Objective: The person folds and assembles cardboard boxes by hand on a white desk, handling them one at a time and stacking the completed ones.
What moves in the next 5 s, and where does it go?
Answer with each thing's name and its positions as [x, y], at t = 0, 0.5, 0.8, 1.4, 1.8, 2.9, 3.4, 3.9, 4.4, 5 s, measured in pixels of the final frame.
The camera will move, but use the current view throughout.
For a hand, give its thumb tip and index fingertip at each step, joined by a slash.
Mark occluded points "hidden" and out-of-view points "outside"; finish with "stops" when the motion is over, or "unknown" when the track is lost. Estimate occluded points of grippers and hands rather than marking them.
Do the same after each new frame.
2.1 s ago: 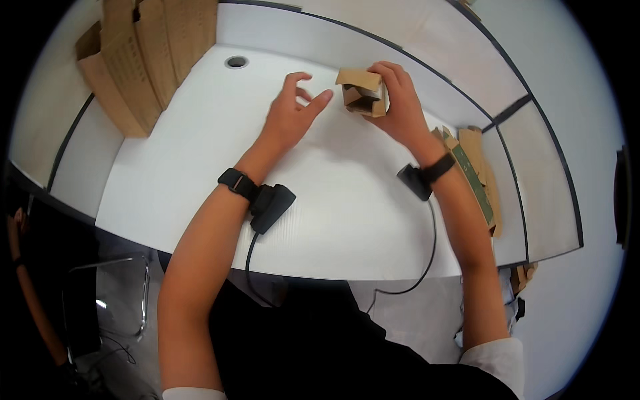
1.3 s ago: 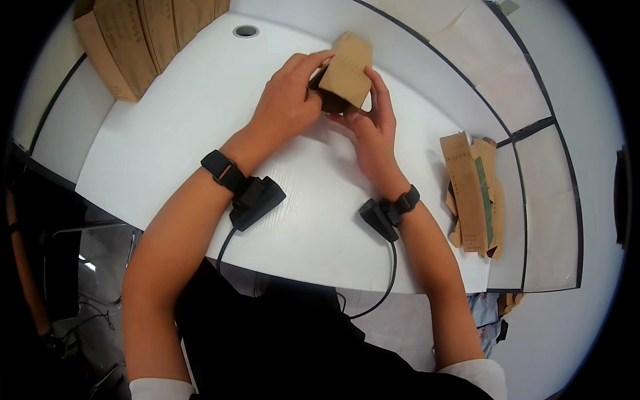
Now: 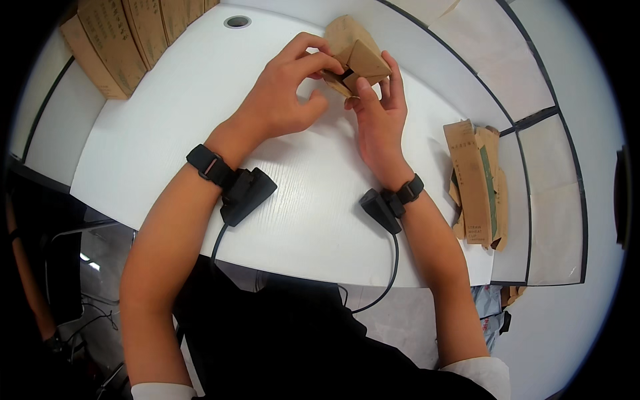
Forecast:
brown and green cardboard box: [353, 56] [343, 50] [344, 50] [318, 35] [364, 42] [350, 56] hidden [95, 47] stops
brown and green cardboard box: [471, 184] [471, 184] [471, 184] [471, 184] [471, 184] [471, 184] [471, 184] [471, 184] [468, 172] [352, 61]
left hand: [332, 92]/[336, 72] [326, 69]/[314, 71] [335, 73]/[328, 51] [318, 46]/[294, 38] [297, 76]/[298, 30] [312, 123]/[284, 55] [105, 131]/[66, 146] [134, 108]/[110, 126] [206, 143]/[189, 153] [339, 126]/[334, 54]
right hand: [362, 81]/[381, 53] [348, 84]/[368, 49] [352, 83]/[371, 50] [337, 94]/[354, 52] [347, 84]/[344, 71] [326, 118]/[329, 80] [309, 125]/[307, 76] [315, 147]/[316, 96] [453, 162]/[487, 129] [366, 44]/[368, 53]

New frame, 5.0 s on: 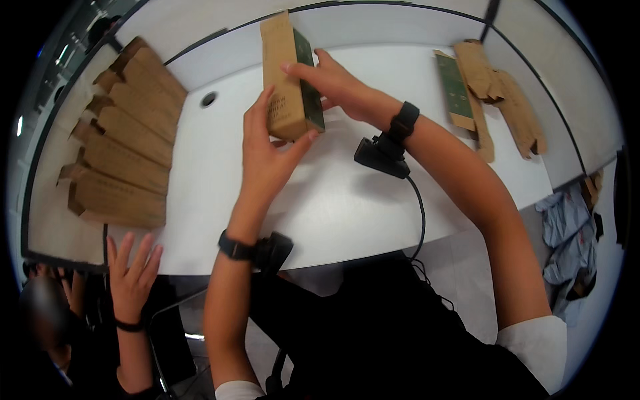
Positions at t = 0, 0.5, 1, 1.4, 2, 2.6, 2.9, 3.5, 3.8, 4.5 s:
brown and green cardboard box: [291, 80] [261, 90] [251, 85] [258, 89] [206, 112] [167, 82] [183, 62] [198, 48] [197, 71] [164, 76]
left hand: [311, 134]/[271, 87] [273, 127]/[247, 92] [239, 118]/[220, 120] [237, 122]/[251, 112] [239, 125]/[199, 123] [193, 93]/[161, 105] [199, 86]/[161, 97] [213, 72]/[182, 77] [237, 91]/[195, 91] [193, 92]/[161, 100]
right hand: [282, 66]/[307, 60] [281, 123]/[268, 84] [273, 145]/[248, 103] [279, 97]/[268, 96] [273, 153]/[260, 109] [268, 157]/[255, 118] [269, 155]/[255, 117] [271, 155]/[254, 118] [268, 140]/[270, 86] [268, 133]/[259, 98]

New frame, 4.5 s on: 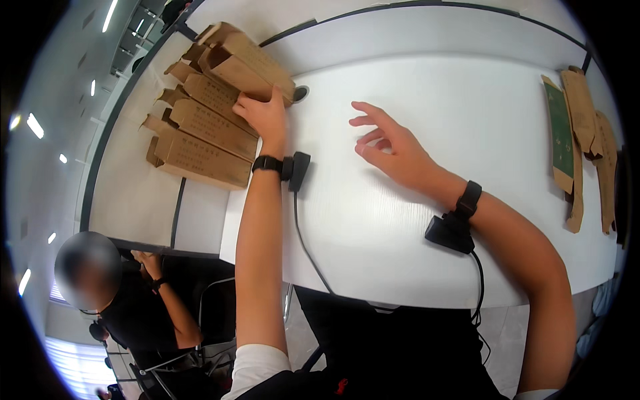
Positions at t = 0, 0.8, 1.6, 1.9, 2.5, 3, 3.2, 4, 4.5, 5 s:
brown and green cardboard box: [248, 66] [260, 119] stops
brown and green cardboard box: [563, 142] [563, 142] [431, 97] [430, 89] [381, 66] [413, 70] [412, 73] [426, 64] [422, 62] [425, 67]
left hand: [281, 84]/[246, 88] [321, 100]/[312, 105] [373, 107]/[364, 84] [405, 135]/[410, 100] [398, 112]/[351, 71] [410, 116]/[376, 74] [395, 111]/[374, 80] [392, 121]/[399, 96] [398, 118]/[393, 102] [404, 127]/[402, 107]
right hand: [361, 150]/[355, 108] [362, 150]/[353, 115] [471, 122]/[475, 103] [424, 79]/[417, 91] [407, 110]/[411, 49] [415, 120]/[416, 73] [417, 119]/[415, 72] [426, 111]/[426, 74] [415, 121]/[416, 73] [421, 121]/[423, 74]

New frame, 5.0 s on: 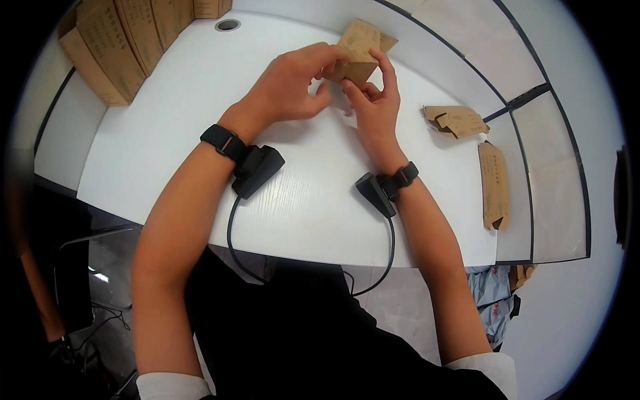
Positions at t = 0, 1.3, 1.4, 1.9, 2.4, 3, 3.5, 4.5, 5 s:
brown and green cardboard box: [357, 52] [352, 51] [350, 50] [346, 50] [345, 51] [338, 55] [380, 47] outside outside
left hand: [337, 83]/[347, 64] [330, 64]/[329, 42] [328, 63]/[330, 40] [327, 60]/[328, 42] [324, 61]/[326, 41] [320, 54]/[316, 50] [343, 69]/[348, 39] [307, 40]/[268, 21] [206, 6]/[184, 10]
right hand: [346, 87]/[369, 52] [346, 85]/[362, 49] [346, 84]/[360, 48] [346, 84]/[359, 48] [344, 84]/[358, 48] [357, 71]/[365, 47] [345, 76]/[392, 54] [309, 94]/[347, 46] [296, 91]/[311, 55]

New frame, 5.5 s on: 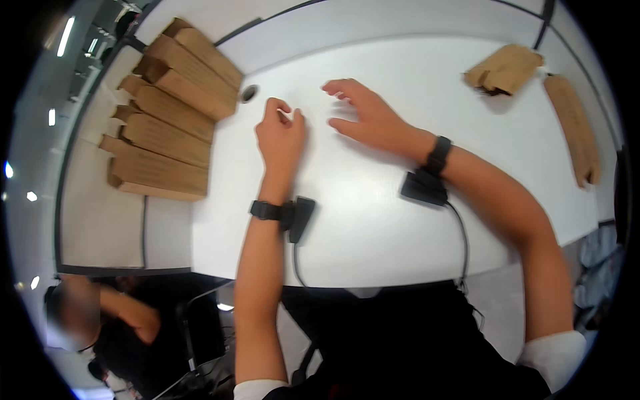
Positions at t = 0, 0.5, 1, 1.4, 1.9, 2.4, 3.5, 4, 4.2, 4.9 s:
brown and green cardboard box: [504, 70] [440, 79] [378, 175] [354, 155] [306, 98] [276, 102] [294, 90] [295, 95] [303, 93] [303, 92]
left hand: [297, 112]/[286, 112] [314, 105]/[300, 103] [323, 102]/[325, 97] [260, 93]/[254, 81] [296, 93]/[264, 75] [245, 97]/[280, 95] [299, 111]/[256, 69] [304, 113]/[284, 81] [300, 113]/[295, 87] [294, 104]/[286, 104]
right hand: [333, 123]/[326, 89] [478, 73]/[478, 81] [350, 156]/[366, 124] [332, 136]/[335, 99] [340, 89]/[349, 33] [316, 146]/[306, 111] [323, 103]/[306, 53] [316, 126]/[299, 82] [330, 108]/[311, 77] [334, 96]/[333, 74]

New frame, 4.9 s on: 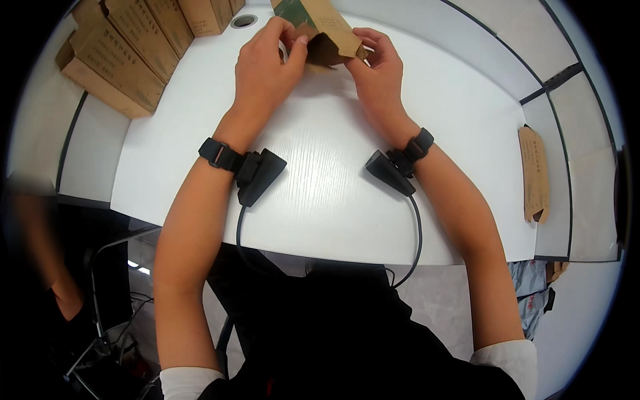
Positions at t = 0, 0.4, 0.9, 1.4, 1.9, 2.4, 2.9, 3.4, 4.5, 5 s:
brown and green cardboard box: [318, 32] [323, 35] [321, 30] [317, 30] [324, 33] [320, 33] [329, 36] [324, 35] [304, 28] [347, 12]
left hand: [302, 39]/[292, 37] [286, 37]/[298, 32] [317, 51]/[302, 26] [310, 42]/[291, 25] [301, 39]/[313, 34] [310, 47]/[327, 35] [313, 48]/[316, 14] [309, 44]/[313, 12] [316, 54]/outside [305, 28]/outside
right hand: [343, 51]/[352, 32] [345, 47]/[349, 33] [348, 43]/[342, 30] [340, 46]/[346, 25] [338, 48]/[345, 33] [338, 49]/[340, 31] [344, 50]/[344, 20] [340, 53]/[339, 19] [333, 59]/[334, 17] [348, 36]/[341, 28]

